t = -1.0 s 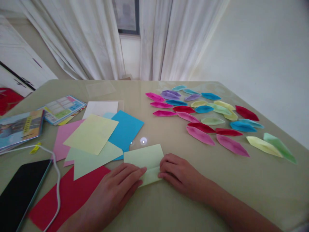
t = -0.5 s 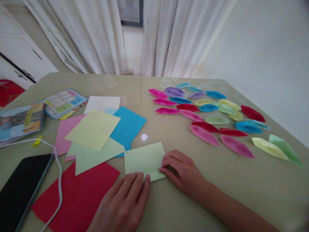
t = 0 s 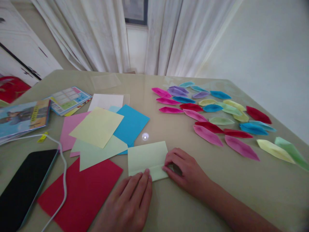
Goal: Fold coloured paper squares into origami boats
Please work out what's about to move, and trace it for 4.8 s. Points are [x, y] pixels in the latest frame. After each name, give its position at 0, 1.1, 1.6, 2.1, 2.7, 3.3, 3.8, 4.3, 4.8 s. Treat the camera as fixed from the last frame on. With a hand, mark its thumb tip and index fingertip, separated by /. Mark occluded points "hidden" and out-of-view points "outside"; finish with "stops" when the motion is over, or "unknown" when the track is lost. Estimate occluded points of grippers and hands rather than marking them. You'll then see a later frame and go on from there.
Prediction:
light green origami paper: [148, 162] [149, 161] [149, 162] [149, 163] [150, 167] [161, 181] [156, 170] stops
left hand: [143, 195]/[152, 178] [144, 200]/[153, 183] [141, 202]/[149, 185] [135, 187]/[135, 189] [156, 199]/[160, 182] [141, 205]/[158, 182] [149, 187]/[152, 176] [137, 182]/[153, 174] [149, 200]/[155, 184]
right hand: [165, 166]/[166, 167] [159, 194]/[158, 186] [161, 195]/[161, 184] [163, 185]/[170, 181] [165, 169]/[166, 153] [163, 179]/[155, 167] [161, 196]/[156, 180] [164, 175]/[164, 171] [165, 170]/[168, 172]

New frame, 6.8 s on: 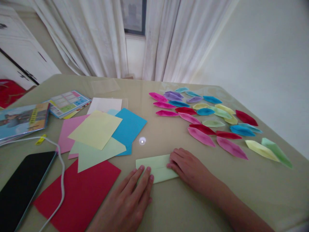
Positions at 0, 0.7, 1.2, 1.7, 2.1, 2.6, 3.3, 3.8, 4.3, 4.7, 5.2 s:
light green origami paper: [156, 169] [157, 168] [156, 167] [156, 169] [154, 168] [152, 169] [151, 169] [161, 192] [158, 193] [162, 154] [158, 157]
left hand: [146, 193]/[154, 178] [149, 194]/[154, 177] [154, 199]/[153, 177] [130, 212]/[139, 192] [145, 181]/[149, 172] [141, 175]/[147, 172] [136, 174]/[143, 168] unknown
right hand: [167, 165]/[173, 167] [175, 153]/[177, 158] [159, 223]/[160, 179] [170, 207]/[171, 174] [155, 186]/[160, 171] [161, 182]/[159, 176] [161, 167]/[163, 166] [164, 183]/[157, 187] [171, 161]/[169, 178] [181, 147]/[171, 151] [179, 157]/[163, 154]

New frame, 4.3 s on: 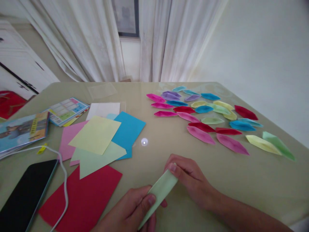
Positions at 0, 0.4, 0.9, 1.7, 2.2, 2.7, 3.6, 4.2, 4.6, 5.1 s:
light green origami paper: [159, 195] [161, 155] [157, 159] [159, 157] [158, 159] [159, 166] [157, 175] [149, 162] [144, 159] [144, 160]
left hand: [156, 192]/[163, 207] [132, 164]/[137, 154] [132, 165]/[136, 159] [135, 178]/[144, 161] [136, 177]/[142, 172] [133, 177]/[140, 179] [143, 189]/[152, 185] [149, 201]/[157, 182] [139, 192]/[154, 186] [145, 197]/[155, 189]
right hand: [170, 163]/[169, 179] [180, 148]/[170, 152] [177, 157]/[162, 156] [171, 147]/[164, 146] [171, 148]/[164, 147] [170, 149]/[164, 148] [164, 162]/[160, 156] [159, 198]/[156, 181] [161, 181]/[158, 181] [157, 176]/[160, 174]

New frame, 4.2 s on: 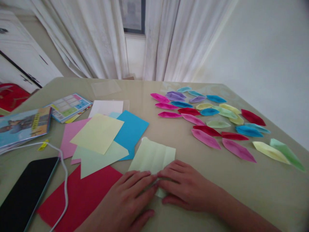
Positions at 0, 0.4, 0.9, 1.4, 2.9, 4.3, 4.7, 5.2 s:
light green origami paper: [152, 164] [147, 161] [147, 161] [147, 160] [149, 158] [153, 159] stops
left hand: [151, 205]/[160, 186] [141, 195]/[156, 190] [147, 201]/[157, 193] [145, 199]/[155, 191] [144, 183]/[147, 181] [149, 179]/[155, 174] [150, 183]/[154, 184] [151, 179]/[154, 175]
right hand: [162, 203]/[159, 185] [164, 186]/[160, 185] [159, 179]/[163, 178] [159, 178]/[163, 177] [164, 174]/[164, 160] [157, 194]/[157, 176] [163, 198]/[161, 185] [164, 184]/[162, 183]

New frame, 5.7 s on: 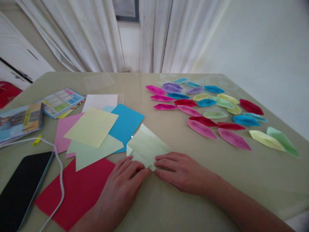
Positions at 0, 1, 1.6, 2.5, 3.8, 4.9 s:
left hand: [143, 172]/[151, 172] [142, 178]/[154, 181] [144, 176]/[152, 179] [143, 180]/[150, 174] [142, 184]/[156, 176] [144, 186]/[155, 175]
right hand: [159, 175]/[155, 174] [162, 179]/[158, 179] [161, 180]/[157, 180] [159, 179]/[156, 175] [160, 182]/[165, 180] [160, 180]/[162, 179]

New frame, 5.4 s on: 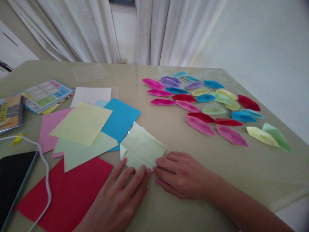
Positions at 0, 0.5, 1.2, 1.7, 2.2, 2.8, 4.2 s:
light green origami paper: [142, 148] [143, 147] [143, 147] [143, 147] [143, 147] [142, 148] [144, 156]
left hand: [140, 186]/[150, 175] [143, 188]/[150, 175] [140, 184]/[149, 174] [139, 186]/[149, 176] [144, 188]/[151, 175] [122, 162]/[128, 155] [135, 172]/[133, 148]
right hand: [155, 179]/[156, 174] [154, 176]/[158, 173] [154, 176]/[157, 172] [156, 180]/[157, 175] [155, 180]/[161, 177] [154, 176]/[163, 177] [155, 167]/[155, 159]

